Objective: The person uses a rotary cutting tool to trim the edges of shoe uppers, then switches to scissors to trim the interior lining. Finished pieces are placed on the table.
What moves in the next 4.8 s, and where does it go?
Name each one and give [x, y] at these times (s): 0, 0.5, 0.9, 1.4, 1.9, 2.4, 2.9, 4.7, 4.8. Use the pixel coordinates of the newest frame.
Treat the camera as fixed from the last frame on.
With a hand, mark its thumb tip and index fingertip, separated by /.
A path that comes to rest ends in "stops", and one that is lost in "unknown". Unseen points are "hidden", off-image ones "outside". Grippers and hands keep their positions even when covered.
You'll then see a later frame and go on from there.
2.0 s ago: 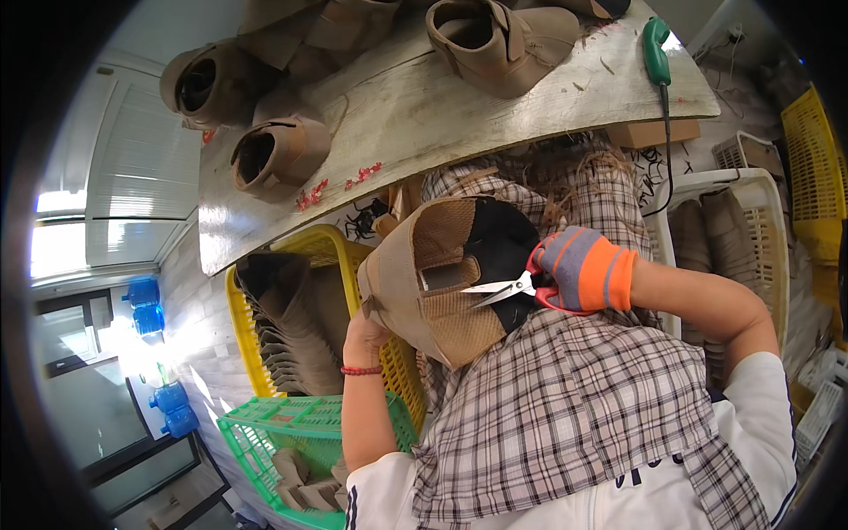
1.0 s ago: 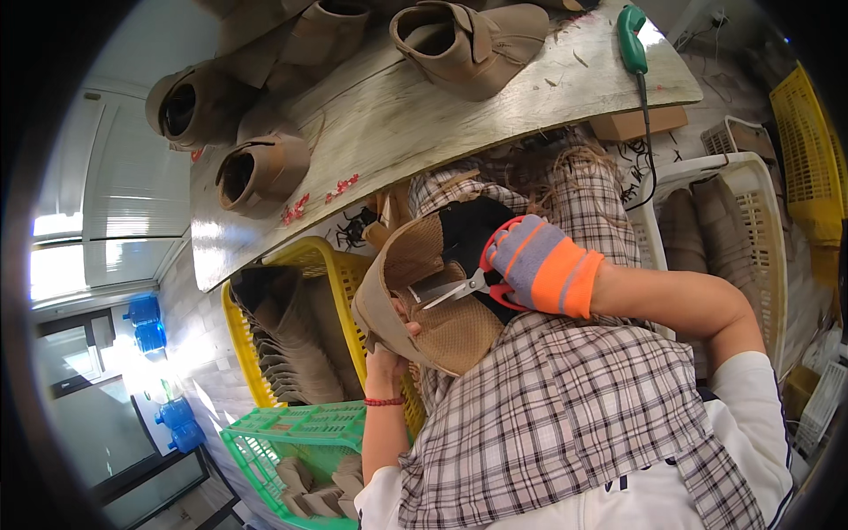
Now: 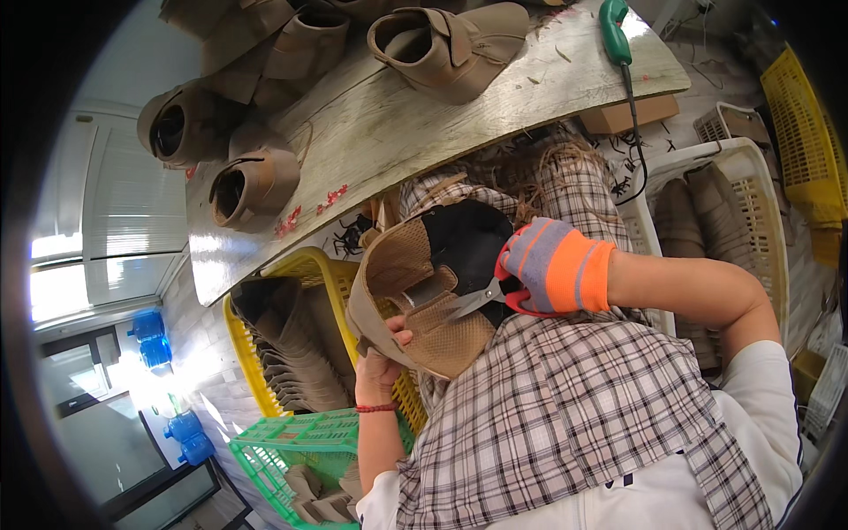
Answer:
red-handled scissors: [493, 291] [500, 292] [494, 274] [478, 281] [458, 294] [465, 288] [463, 252] [461, 15] [473, 14]
tan shoe upper: [427, 288] [429, 288] [434, 287] [433, 286] [429, 287] [428, 286] [431, 284] [379, 127] [378, 126]
left hand: [406, 336]/[408, 319] [407, 335]/[404, 318] [412, 331]/[410, 313] [414, 329]/[413, 310] [413, 329]/[419, 305] [408, 326]/[412, 307] [395, 291]/[387, 276] [367, 145]/[384, 136] [365, 143]/[382, 134]
right hand: [518, 293]/[513, 270] [525, 295]/[522, 274] [516, 292]/[510, 251] [506, 314]/[505, 263] [491, 331]/[503, 283] [492, 320]/[510, 278] [446, 273]/[504, 281] [461, 35]/[485, 24] [473, 34]/[495, 26]

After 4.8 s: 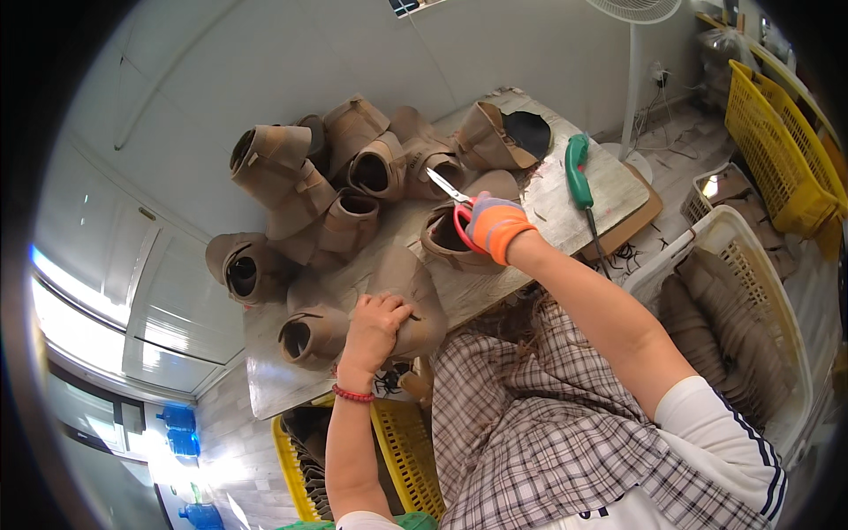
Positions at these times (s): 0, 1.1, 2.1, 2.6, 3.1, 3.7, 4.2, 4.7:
red-handled scissors: [462, 201] [510, 345] [496, 381] [491, 386] [497, 400] [506, 419] [503, 422] [495, 408]
tan shoe upper: [407, 298] [417, 253] stops
tan shoe upper: [464, 232] [450, 392] [469, 411] [468, 411] [457, 416] stops
left hand: [398, 318]/[410, 310] [442, 420]/[441, 400] [432, 420]/[424, 402] [438, 423]/[430, 404] [403, 422]/[401, 409] [441, 453]/[430, 432] [443, 451]/[430, 446] [443, 453]/[440, 441]
right hand: [465, 220]/[480, 206] [521, 358]/[522, 330] [514, 380]/[505, 365] [508, 387]/[501, 370] [511, 406]/[510, 388] [528, 414]/[525, 398] [525, 418]/[522, 403] [513, 404]/[507, 391]

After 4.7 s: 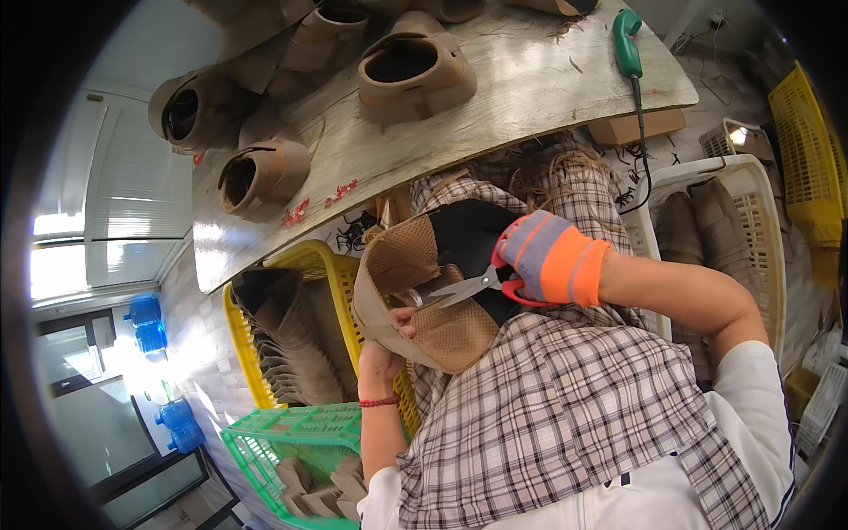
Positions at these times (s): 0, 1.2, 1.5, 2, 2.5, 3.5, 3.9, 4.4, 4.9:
red-handled scissors: [489, 280] [458, 295] [459, 294] [473, 281] [456, 258] [485, 274] [494, 272] [487, 261] [549, 246]
tan shoe upper: [432, 285] [432, 286] [432, 286] [435, 287] [437, 286] [428, 287] [433, 278] [435, 275] [346, 166]
left hand: [412, 328]/[409, 312] [413, 329]/[417, 310] [414, 330]/[411, 312] [400, 312]/[395, 295] [370, 275]/[372, 256] [393, 296]/[395, 292] [393, 256]/[392, 242] [395, 258]/[393, 242] [281, 262]/[283, 213]
right hand: [513, 278]/[507, 261] [488, 332]/[497, 285] [484, 329]/[499, 288] [475, 304]/[518, 285] [449, 280]/[493, 283] [495, 289]/[529, 293] [491, 258]/[531, 300] [496, 283]/[529, 280] [563, 273]/[547, 272]

